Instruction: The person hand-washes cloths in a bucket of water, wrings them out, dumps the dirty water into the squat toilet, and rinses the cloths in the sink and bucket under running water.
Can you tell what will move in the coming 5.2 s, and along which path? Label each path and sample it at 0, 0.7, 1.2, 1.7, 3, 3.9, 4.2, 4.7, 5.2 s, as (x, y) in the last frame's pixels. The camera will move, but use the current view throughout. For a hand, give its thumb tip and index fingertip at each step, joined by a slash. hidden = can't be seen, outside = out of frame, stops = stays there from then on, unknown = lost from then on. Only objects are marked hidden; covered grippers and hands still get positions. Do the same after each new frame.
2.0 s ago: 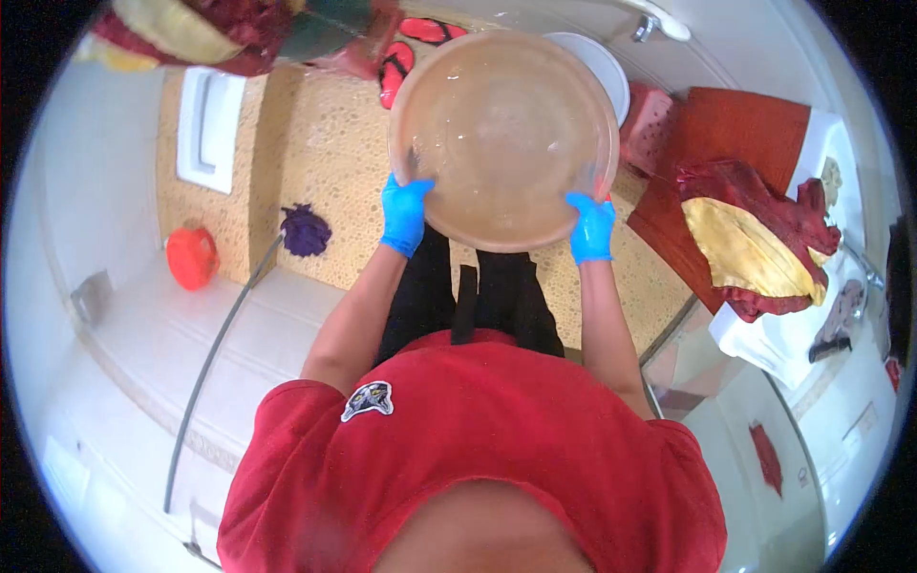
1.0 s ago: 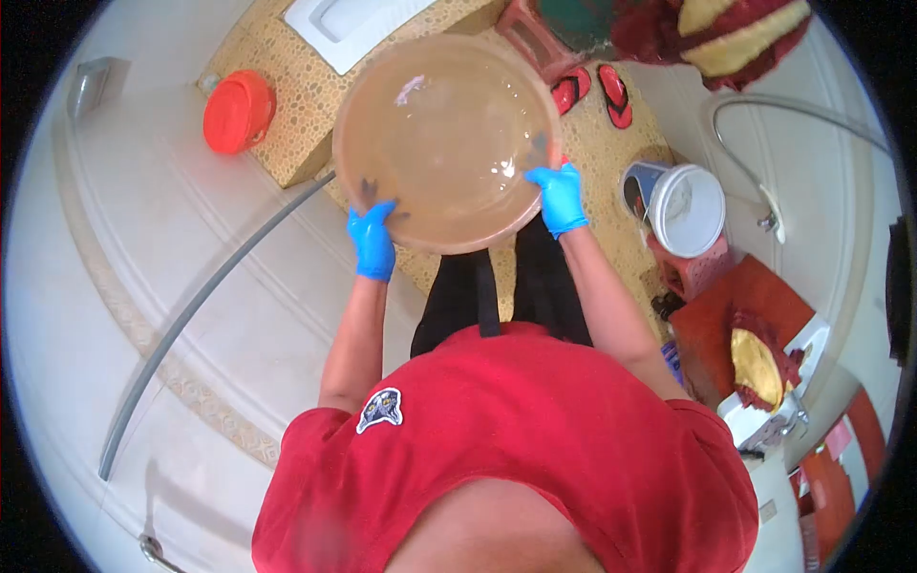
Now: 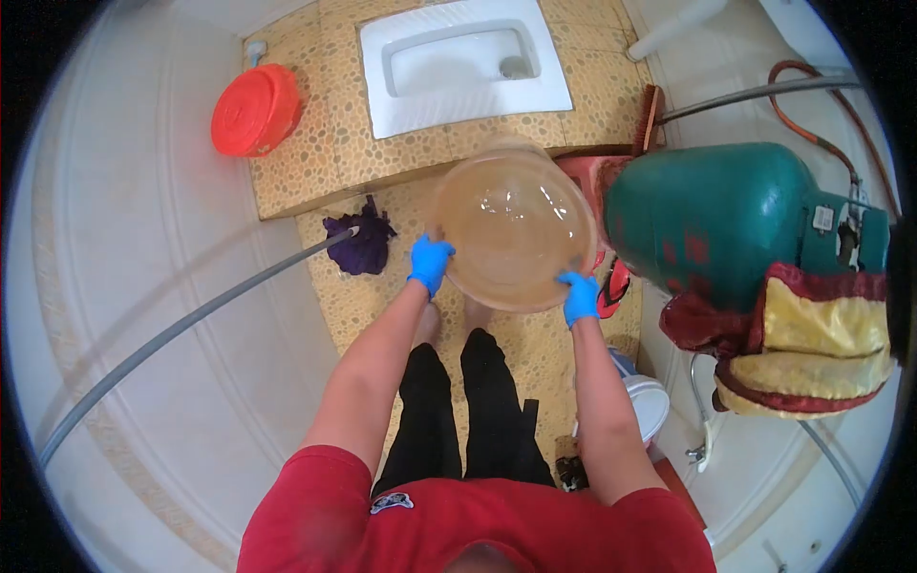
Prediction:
translucent tan plastic basin: (512, 229) (445, 263) (401, 215) (464, 215) (542, 24) (579, 58) (547, 145) (567, 404) (649, 448)
left hand: (450, 249)/(446, 236) (393, 302)/(383, 284) (345, 255)/(341, 242) (391, 240)/(387, 220) (383, 338)/(374, 317) (370, 379)/(370, 365) (364, 386)/(364, 371) (375, 394)/(376, 375) (426, 432)/(420, 410)
right hand: (560, 277)/(564, 266) (510, 297)/(516, 279) (460, 237)/(466, 225) (510, 275)/(514, 262) (604, 107)/(601, 104) (627, 91)/(659, 78) (587, 193)/(593, 190) (555, 435)/(554, 430) (612, 462)/(611, 459)

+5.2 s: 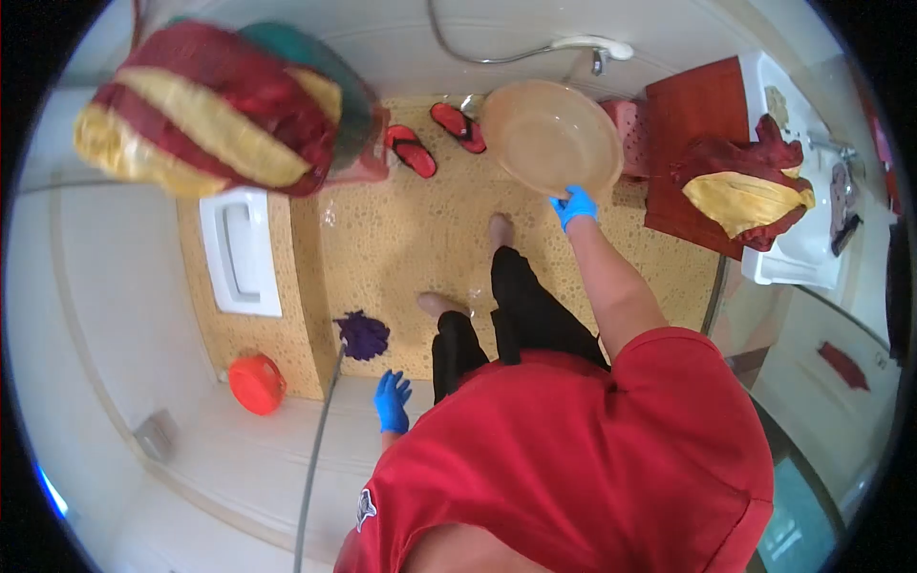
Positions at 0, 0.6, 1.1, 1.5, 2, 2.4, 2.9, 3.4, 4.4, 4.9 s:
translucent tan plastic basin: (550, 138) (562, 137) (557, 138) (558, 135) (567, 129) stops
left hand: (391, 377)/(389, 370) (415, 312)/(410, 304) (408, 298)/(404, 293) (397, 310)/(394, 306) (405, 313)/(413, 313) (412, 301)/(424, 308) (395, 313)/(399, 305) (398, 301)/(402, 297) (589, 205)/(577, 182) (774, 286)/(779, 243)
right hand: (568, 185)/(570, 182) (588, 208)/(592, 210) (585, 186)/(580, 185) (580, 182)/(573, 182) (611, 76)/(612, 77) (593, 68)/(588, 71) (607, 73)/(599, 72) (639, 96)/(629, 96) (651, 333)/(645, 331) (683, 351)/(678, 350)

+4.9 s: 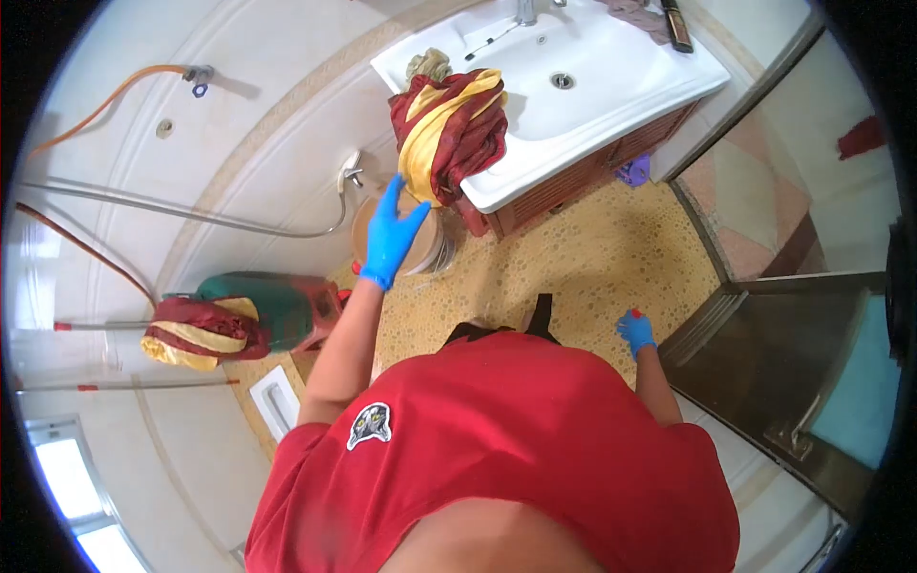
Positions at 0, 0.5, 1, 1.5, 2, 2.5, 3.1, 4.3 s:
maroon and yellow cloth: (449, 133) (456, 131) (451, 137) (453, 145) (464, 157) (471, 167) stops
left hand: (427, 205)/(398, 178) (485, 115)/(447, 68) (476, 122)/(454, 106) (478, 126)/(459, 101) (478, 128)/(464, 98) (487, 146)/(472, 106) (489, 139)/(476, 100) (494, 138)/(478, 101)
right hand: (624, 312)/(619, 315) (627, 337)/(623, 343) (614, 150)/(609, 141) (549, 139)/(542, 131) (542, 136)/(539, 130) (541, 134)/(536, 124) (545, 131)/(542, 124) (547, 127)/(543, 121)

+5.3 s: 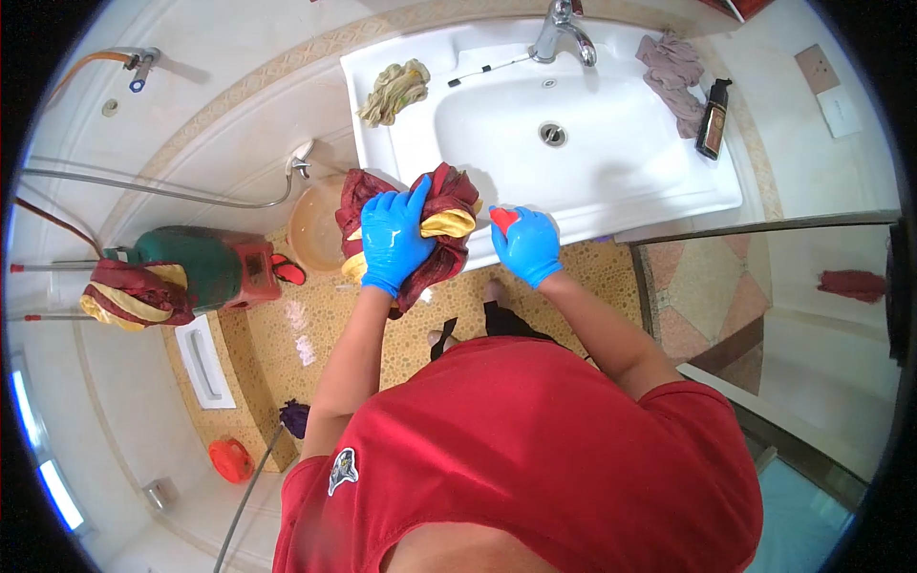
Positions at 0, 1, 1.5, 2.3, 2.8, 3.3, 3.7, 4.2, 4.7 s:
maroon and yellow cloth: (408, 229) (412, 226) (411, 231) (406, 229) (392, 235) (383, 248) (378, 252) stops
left hand: (427, 229)/(428, 178) (433, 230)/(431, 177) (432, 226)/(430, 177) (425, 227)/(423, 180) (422, 232)/(418, 184) (415, 231)/(414, 190) stops

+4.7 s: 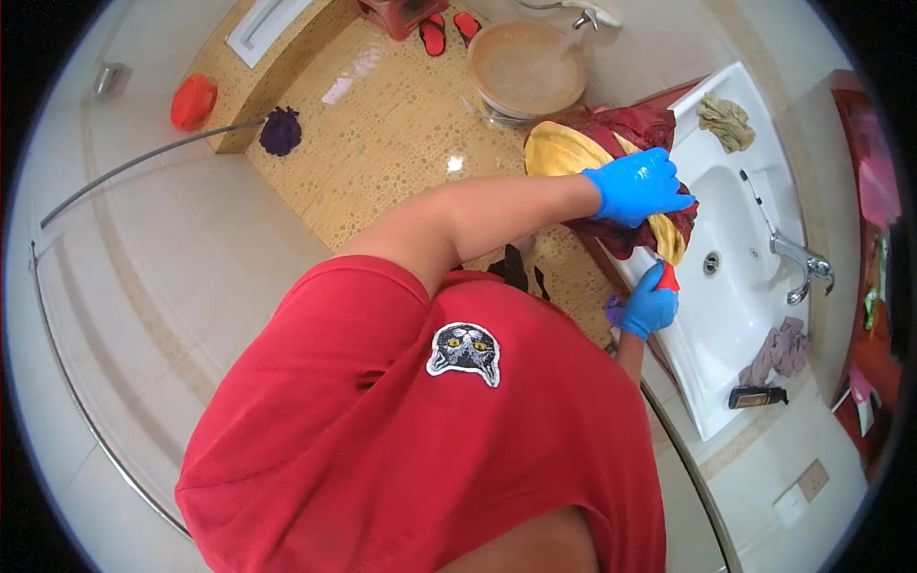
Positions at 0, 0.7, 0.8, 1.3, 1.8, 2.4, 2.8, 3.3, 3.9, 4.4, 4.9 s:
maroon and yellow cloth: (605, 172) (613, 197) (615, 189) (620, 175) (639, 179) outside outside outside outside outside outside
maroon and yellow cloth: hidden hidden hidden hidden (674, 215) (618, 158) (601, 89) outside (533, 52) (523, 64) (554, 7)
left hand: (654, 208)/(691, 201) (658, 209)/(694, 202) (658, 211)/(690, 206) (654, 209)/(690, 205) (647, 163)/(657, 130) outside outside outside outside outside outside
right hand: (659, 265)/(663, 270) (659, 267)/(666, 266) (660, 268)/(666, 267) (662, 269)/(670, 262) (661, 274)/(672, 270) (655, 208)/(685, 189) (668, 83)/(714, 94) outside (502, 76)/(522, 57) (501, 85)/(507, 87) (540, 3)/(555, 8)

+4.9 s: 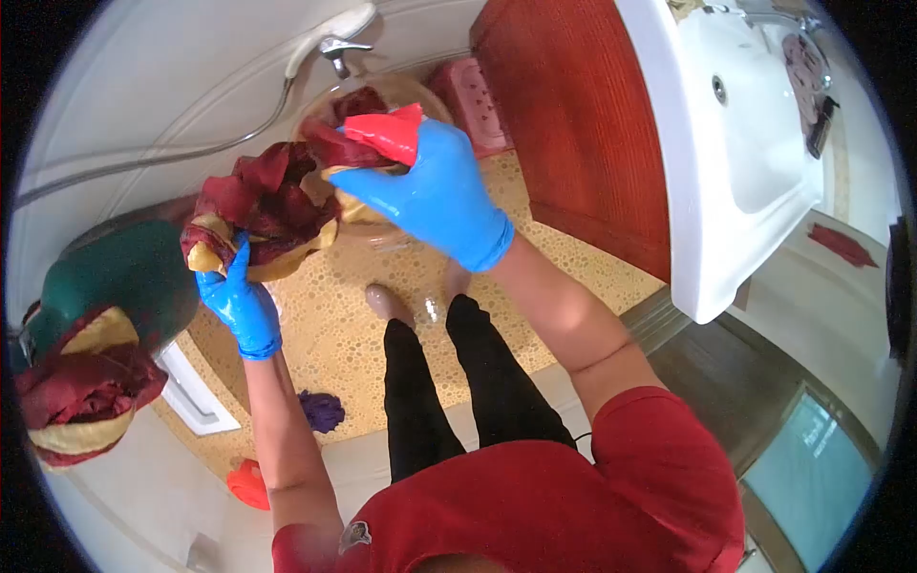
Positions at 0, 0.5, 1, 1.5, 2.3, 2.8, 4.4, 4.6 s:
maroon and yellow cloth: (262, 211) (281, 200) (295, 182) (330, 182) (321, 192) stops
maroon and yellow cloth: (351, 150) (375, 166) (392, 149) (393, 135) (400, 161) (394, 161) hidden hidden
left hand: (243, 246)/(209, 225) (263, 214)/(239, 198) (283, 159)/(268, 151) (335, 163)/(286, 132) (383, 179)/(369, 156) (374, 160)/(371, 151) unknown
right hand: (336, 183)/(349, 142) (368, 174)/(381, 146) (383, 195)/(382, 179) (429, 111)/(425, 94) (393, 167)/(380, 140) (395, 140)/(390, 138) unknown

